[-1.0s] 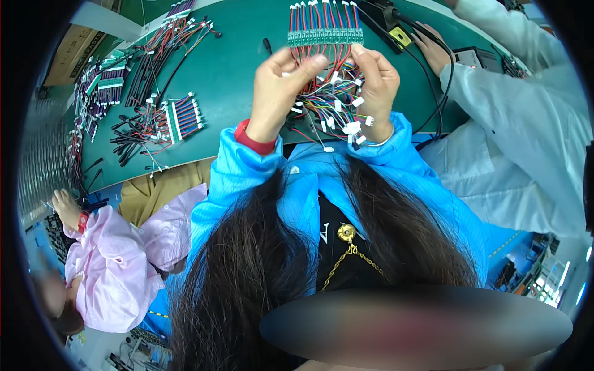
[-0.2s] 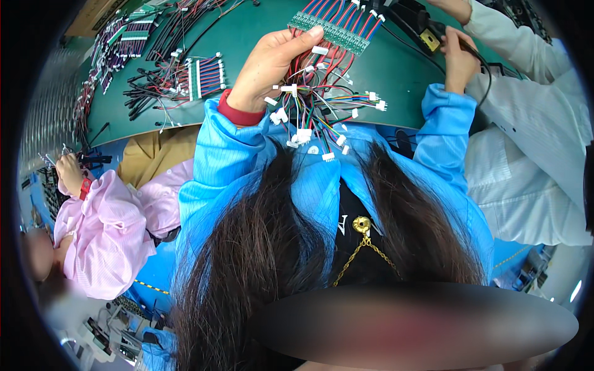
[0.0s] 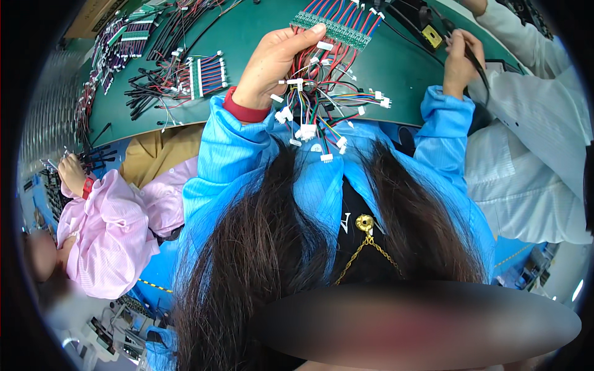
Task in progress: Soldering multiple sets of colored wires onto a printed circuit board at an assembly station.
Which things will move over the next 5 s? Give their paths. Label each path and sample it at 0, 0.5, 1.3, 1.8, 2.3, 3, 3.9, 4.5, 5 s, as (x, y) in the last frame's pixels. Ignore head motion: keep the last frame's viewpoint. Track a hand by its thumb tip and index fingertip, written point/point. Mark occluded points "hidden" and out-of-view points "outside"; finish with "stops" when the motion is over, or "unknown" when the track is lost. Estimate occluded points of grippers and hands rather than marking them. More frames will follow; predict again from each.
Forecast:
green circuit board strip with colored wires: (330, 30) (327, 27) (304, 56) (270, 76) (290, 49) (309, 48) (303, 50) (313, 51) (303, 53)
black soldering iron: (449, 27) (437, 68) (369, 32) (338, 31) (448, 55) (410, 94) (373, 76) (386, 80) (384, 71)
left hand: (322, 27)/(325, 43) (323, 27)/(328, 39) (285, 105)/(301, 55) (230, 80)/(253, 54) (255, 43)/(279, 36) (270, 44)/(299, 29) (265, 48)/(290, 31) (279, 47)/(301, 33) unknown
right hand: (454, 33)/(456, 30) (457, 91)/(451, 69) (335, 33)/(343, 7) (291, 37)/(290, 9) (412, 21)/outside (402, 102)/(407, 82) (377, 87)/(380, 66) (390, 90)/(391, 70) (395, 88)/(396, 66)

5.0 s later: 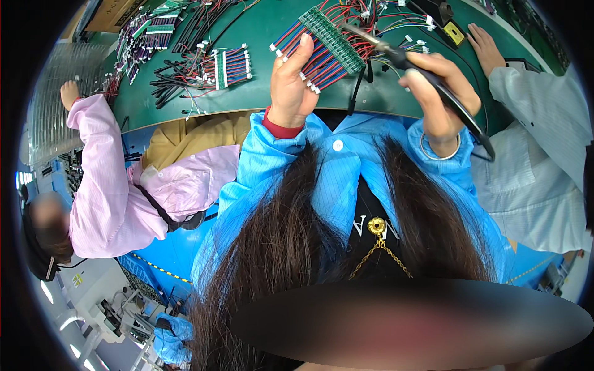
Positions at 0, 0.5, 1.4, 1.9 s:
green circuit board strip with colored wires: (326, 46) (318, 48) (307, 54) (305, 61)
black soldering iron: (399, 58) (479, 42) (445, 18) (444, 17)
right hand: (414, 80)/(415, 58) (482, 55)/(486, 44) (448, 30)/(454, 21) (446, 30)/(454, 22)

